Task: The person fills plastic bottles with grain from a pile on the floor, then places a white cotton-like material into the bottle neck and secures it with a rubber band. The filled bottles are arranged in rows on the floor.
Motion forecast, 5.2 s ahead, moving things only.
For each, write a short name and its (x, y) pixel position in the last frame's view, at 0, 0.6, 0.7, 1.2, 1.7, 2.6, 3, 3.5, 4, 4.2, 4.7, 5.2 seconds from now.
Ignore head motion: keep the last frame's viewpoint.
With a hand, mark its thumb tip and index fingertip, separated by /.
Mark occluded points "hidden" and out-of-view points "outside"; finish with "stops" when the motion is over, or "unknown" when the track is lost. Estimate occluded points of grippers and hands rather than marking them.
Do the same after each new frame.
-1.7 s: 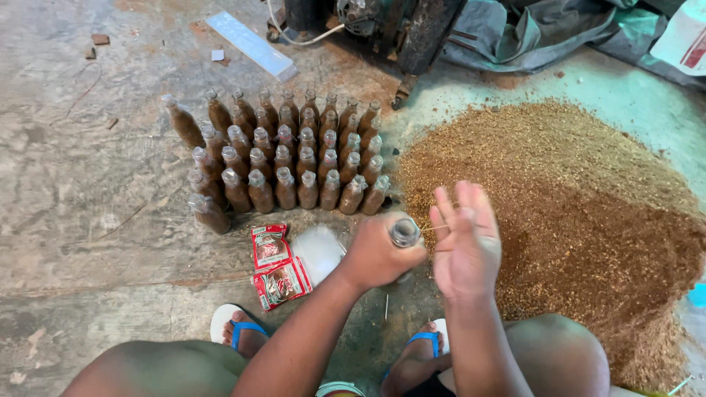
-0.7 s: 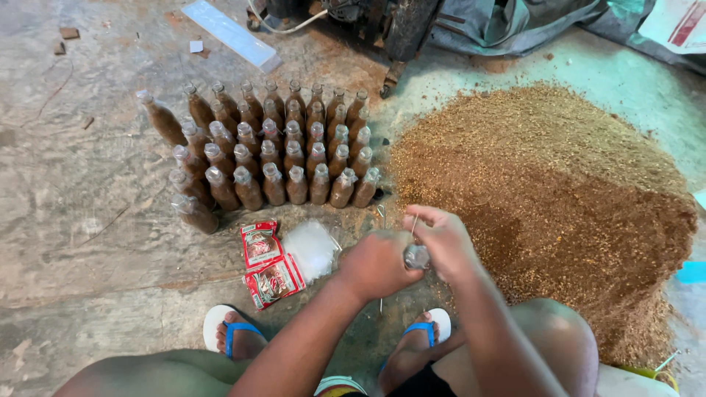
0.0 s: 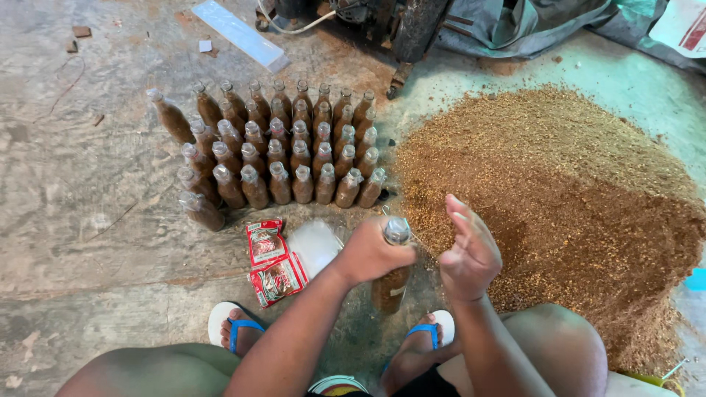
grain-filled clear bottle: (392, 276) (426, 264) (426, 265) (384, 291) (295, 149) (198, 99) (205, 125) (210, 119) stops
grain-filled clear bottle: (233, 117) (233, 117) (233, 117) hidden hidden hidden hidden (225, 116) (213, 88) (231, 50) (389, 166) (397, 228)
small clear plastic sheet: (396, 229) (419, 264) (420, 265) (414, 263) (296, 132) (193, 76) (201, 111) stops
left hand: (417, 252)/(403, 250) (427, 283)/(422, 215) (429, 286)/(428, 215) (430, 310)/(424, 209) (316, 158)/(293, 101) (196, 123)/(192, 118) (206, 134)/(202, 128) (212, 132)/(197, 120) (211, 108)/(190, 83) (250, 82)/(215, 38) (399, 200)/(385, 155) (343, 236)/(336, 229)
right hand: (443, 263)/(451, 216) (417, 277)/(410, 256) (409, 282)/(407, 257) (406, 283)/(400, 254) (289, 147)/(287, 123) (188, 86)/(191, 70) (201, 118)/(197, 108) (229, 123)/(222, 106) (220, 76)/(216, 59) (234, 43)/(228, 16) (385, 145)/(396, 130) (400, 219)/(409, 211)

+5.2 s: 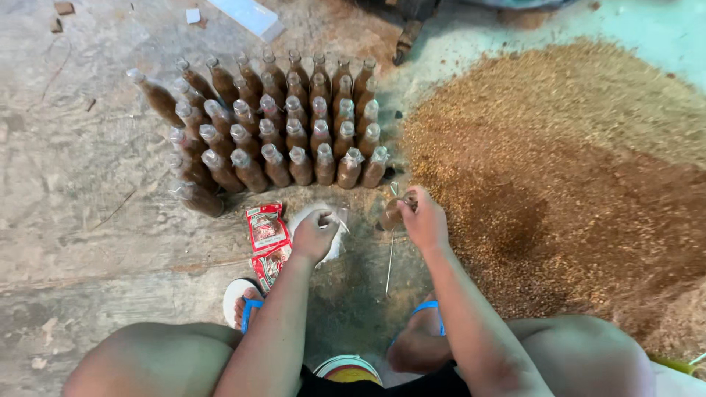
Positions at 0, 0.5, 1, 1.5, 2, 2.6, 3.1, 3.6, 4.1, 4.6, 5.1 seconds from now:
grain-filled clear bottle: (395, 212) (392, 215) (385, 218) (377, 221) (361, 221) (362, 220) (362, 220) (362, 220) (362, 220) (374, 219) (370, 220)
small clear plastic sheet: hidden hidden hidden hidden hidden hidden hidden (319, 233) (359, 208) (377, 211) (371, 217)
left hand: (337, 221)/(331, 213) (336, 216)/(332, 209) (331, 215)/(327, 209) (327, 215)/(327, 210) (317, 221)/(314, 214) (284, 229)/(284, 226) (289, 239)/(288, 237) (314, 250)/(319, 247) (340, 216)/(330, 196) (381, 220)/(380, 204) (381, 224)/(379, 210)
right hand: (397, 203)/(407, 192) (387, 213)/(397, 203) (383, 217)/(395, 207) (377, 222)/(383, 204) (365, 225)/(364, 205) (338, 268)/(336, 262) (324, 247)/(321, 244) (322, 247)/(327, 251) (387, 209)/(381, 214) (387, 212)/(381, 217) (382, 216)/(382, 219)

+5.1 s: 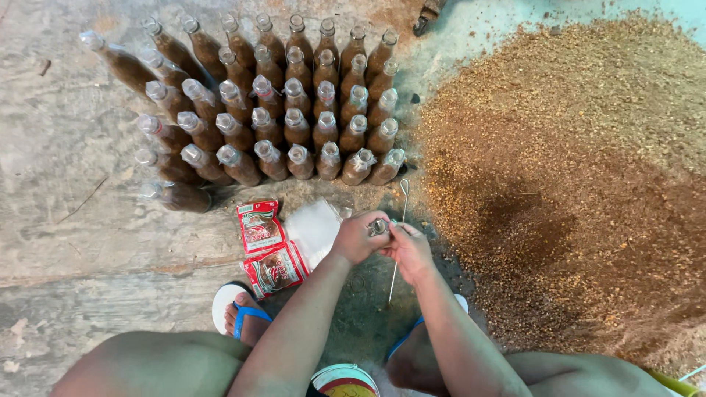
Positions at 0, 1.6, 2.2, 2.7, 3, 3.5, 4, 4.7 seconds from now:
grain-filled clear bottle: (377, 230) (352, 221) (346, 222) (388, 252) (397, 261) (364, 283) (359, 285) (395, 283)
small clear plastic sheet: (378, 227) (351, 214) (345, 217) (385, 251) (396, 261) (353, 240) (352, 243) (396, 292)
yellow rubber band: hidden hidden hidden (371, 269) (377, 267) (410, 256) (396, 266) (381, 271)
left hand: (391, 239)/(389, 222) (368, 223)/(360, 222) (359, 231)/(352, 230) (393, 262)/(389, 255) (403, 279)/(397, 266) (387, 264)/(368, 264) (378, 263)/(363, 266) (406, 305)/(385, 288)
right hand: (391, 225)/(391, 228) (360, 284)/(364, 280) (377, 236)/(378, 231) (372, 284)/(373, 262) (386, 295)/(382, 259) (451, 268)/(457, 280) (445, 255)/(459, 226) (370, 298)/(375, 254)

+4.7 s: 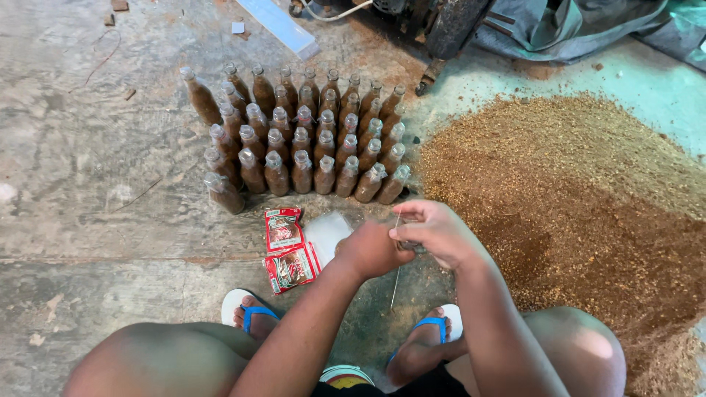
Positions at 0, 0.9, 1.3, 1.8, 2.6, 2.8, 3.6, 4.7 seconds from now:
grain-filled clear bottle: (406, 240) (389, 263) (411, 241) (411, 240) (308, 122) (266, 65) (249, 92) hidden
grain-filled clear bottle: (284, 100) (284, 100) (284, 100) (284, 100) hidden hidden hidden (274, 54)
small clear plastic sheet: (407, 241) (392, 222) (410, 237) (405, 237) (310, 108) (276, 34) (252, 85) hidden
yellow rubber band: (397, 223) (418, 225) hidden hidden hidden hidden hidden hidden
left hand: (415, 247)/(398, 243) (412, 242)/(401, 241) (416, 247)/(410, 244) (406, 250)/(401, 244) (325, 137)/(303, 84) (241, 88)/(240, 72) (224, 108)/(224, 108) (264, 73)/(244, 41)
right hand: (390, 234)/(393, 212) (463, 220)/(442, 209) (399, 247)/(408, 220) (393, 252)/(397, 228) (300, 122)/(308, 111) (266, 51)/(279, 43) (251, 93)/(254, 82) (280, 45)/(274, 26)

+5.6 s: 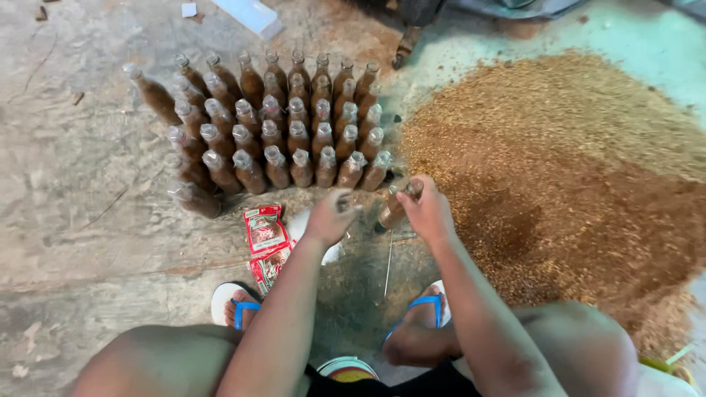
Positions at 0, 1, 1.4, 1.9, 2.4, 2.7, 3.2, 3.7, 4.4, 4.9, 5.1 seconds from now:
grain-filled clear bottle: (397, 206) (387, 226) (391, 222) (368, 237) (366, 224) (368, 221) (368, 221) (379, 168) (423, 180) (462, 216) (473, 220)
left hand: (362, 210)/(353, 194) (333, 218)/(330, 212) (328, 221)/(324, 214) (322, 223)/(317, 216) (312, 228)/(306, 222) (303, 233)/(299, 227) (338, 234)/(334, 226) (396, 196)/(378, 162) (445, 209)/(422, 170) (465, 230)/(455, 211) (472, 227)/(467, 210)
right hand: (398, 195)/(414, 184) (392, 219)/(404, 211) (388, 218)/(401, 210) (366, 231)/(374, 221) (371, 228)/(371, 205) (338, 274)/(338, 269) (363, 229)/(387, 209) (401, 185)/(395, 146) (484, 163)/(466, 136) (498, 248)/(496, 251) (509, 223)/(509, 240)

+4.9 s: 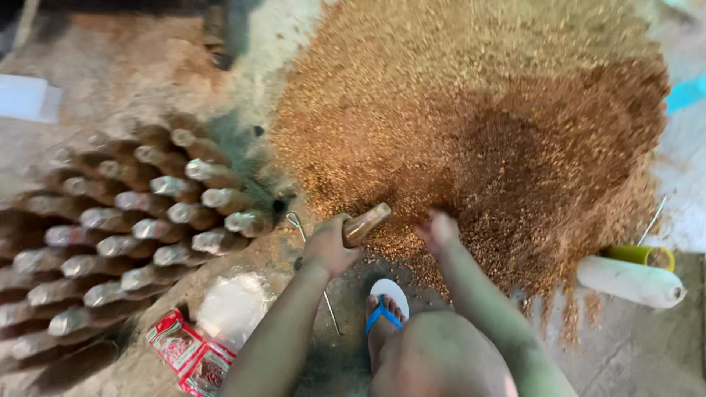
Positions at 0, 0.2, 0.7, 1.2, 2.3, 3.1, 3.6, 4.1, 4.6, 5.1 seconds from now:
grain-filled clear bottle: (363, 225) (381, 217) (403, 197) (407, 196) (409, 196) (394, 199) (292, 245) (289, 277) stops
left hand: (367, 250)/(351, 224) (377, 234)/(368, 210) (391, 217)/(386, 187) (395, 215)/(391, 185) (393, 214)/(390, 183) (394, 218)/(385, 188) (310, 268)/(273, 233) (248, 312)/(239, 301) (241, 313)/(237, 302) (240, 313)/(237, 303)
right hand: (430, 214)/(433, 213) (425, 191)/(437, 201) (449, 202)/(445, 171) (444, 206)/(430, 187) (443, 197)/(437, 179) (427, 193)/(411, 187) (284, 251)/(299, 235) (276, 279)/(294, 257) (275, 284)/(293, 261) (278, 287)/(291, 267)

